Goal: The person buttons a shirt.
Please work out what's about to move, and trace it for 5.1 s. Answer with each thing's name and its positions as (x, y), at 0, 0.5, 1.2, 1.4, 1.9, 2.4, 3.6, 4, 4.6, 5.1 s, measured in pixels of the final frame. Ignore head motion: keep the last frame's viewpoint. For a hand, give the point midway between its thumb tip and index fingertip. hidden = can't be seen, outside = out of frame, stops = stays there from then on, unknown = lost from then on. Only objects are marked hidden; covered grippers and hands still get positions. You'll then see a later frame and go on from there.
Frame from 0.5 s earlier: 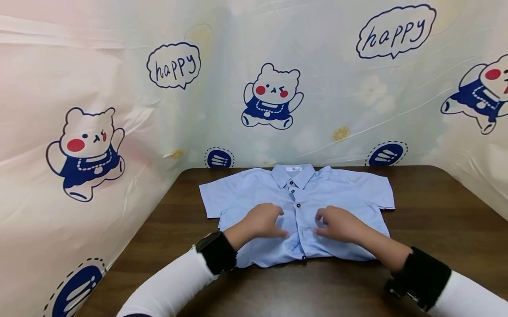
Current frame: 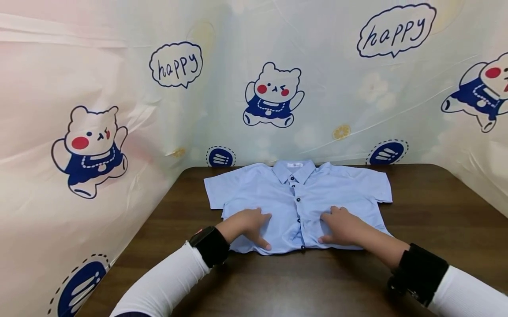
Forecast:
left hand: (264, 232) (263, 223) (286, 215) (284, 213) (289, 216) (290, 216) (291, 212) (290, 212) (290, 216) (249, 230)
right hand: (313, 232) (310, 223) (297, 219) (301, 217) (296, 213) (295, 213) (295, 215) (295, 215) (296, 218) (340, 232)

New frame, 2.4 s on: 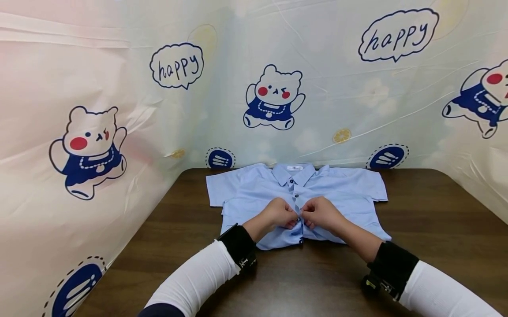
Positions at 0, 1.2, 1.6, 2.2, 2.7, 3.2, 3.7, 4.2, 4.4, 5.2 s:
light blue short-sleeved shirt: (298, 206) (297, 206) (297, 205) (298, 206) (297, 208) (297, 208) (301, 216) (308, 229) (305, 221) (301, 224)
left hand: (290, 220) (290, 215) (290, 216) (290, 219) (248, 233) (235, 242) (221, 240) (223, 193) (231, 184) (239, 185)
right hand: (294, 216) (294, 218) (294, 218) (295, 221) (339, 236) (353, 239) (376, 235) (374, 188) (357, 179) (333, 181)

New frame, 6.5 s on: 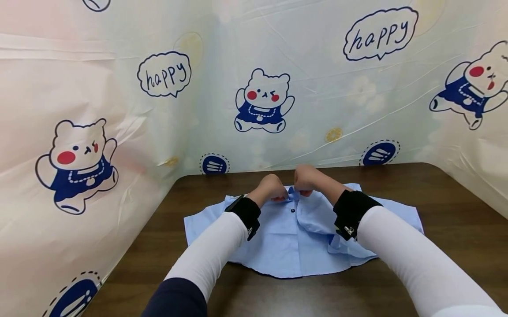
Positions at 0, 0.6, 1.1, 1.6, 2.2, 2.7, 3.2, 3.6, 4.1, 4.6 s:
light blue short-sleeved shirt: (298, 229) (298, 229) (297, 229) (297, 229) (298, 229) (298, 231) (298, 229) (297, 218) (296, 209) (295, 210)
left hand: (279, 198) (283, 193) (281, 191) (280, 189) (283, 192) (283, 196) (259, 247) (260, 235) (260, 225) (258, 225)
right hand: (290, 191) (285, 191) (284, 190) (285, 194) (287, 192) (289, 195) (336, 236) (330, 227) (327, 222) (326, 221)

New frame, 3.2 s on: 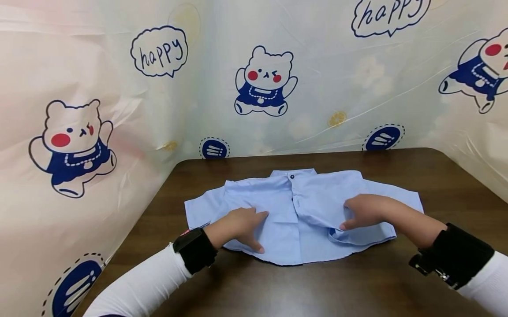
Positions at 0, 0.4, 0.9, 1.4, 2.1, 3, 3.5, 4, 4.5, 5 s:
light blue short-sleeved shirt: (298, 215) (297, 204) (296, 196) stops
left hand: (259, 233) (260, 221) (260, 211) (259, 211) (279, 184) (283, 185) stops
right hand: (336, 222) (331, 213) (328, 208) (327, 208) (288, 185) (286, 181) (287, 184) stops

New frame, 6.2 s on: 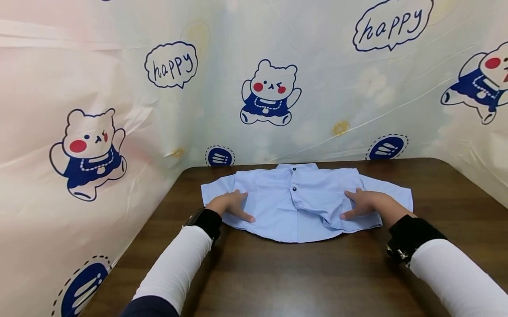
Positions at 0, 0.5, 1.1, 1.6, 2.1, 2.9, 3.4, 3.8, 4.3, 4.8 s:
light blue short-sleeved shirt: (300, 203) (300, 199) (299, 202) (300, 201) (301, 200) (302, 217) (303, 220) (303, 220) (304, 216) (303, 213)
left hand: (244, 206) (245, 204) (237, 173) (235, 179) (226, 176) (213, 248) unknown
right hand: (336, 206) (336, 200) (336, 164) (337, 173) (354, 175) (388, 257) (368, 254) (350, 232) (348, 222) (348, 219)

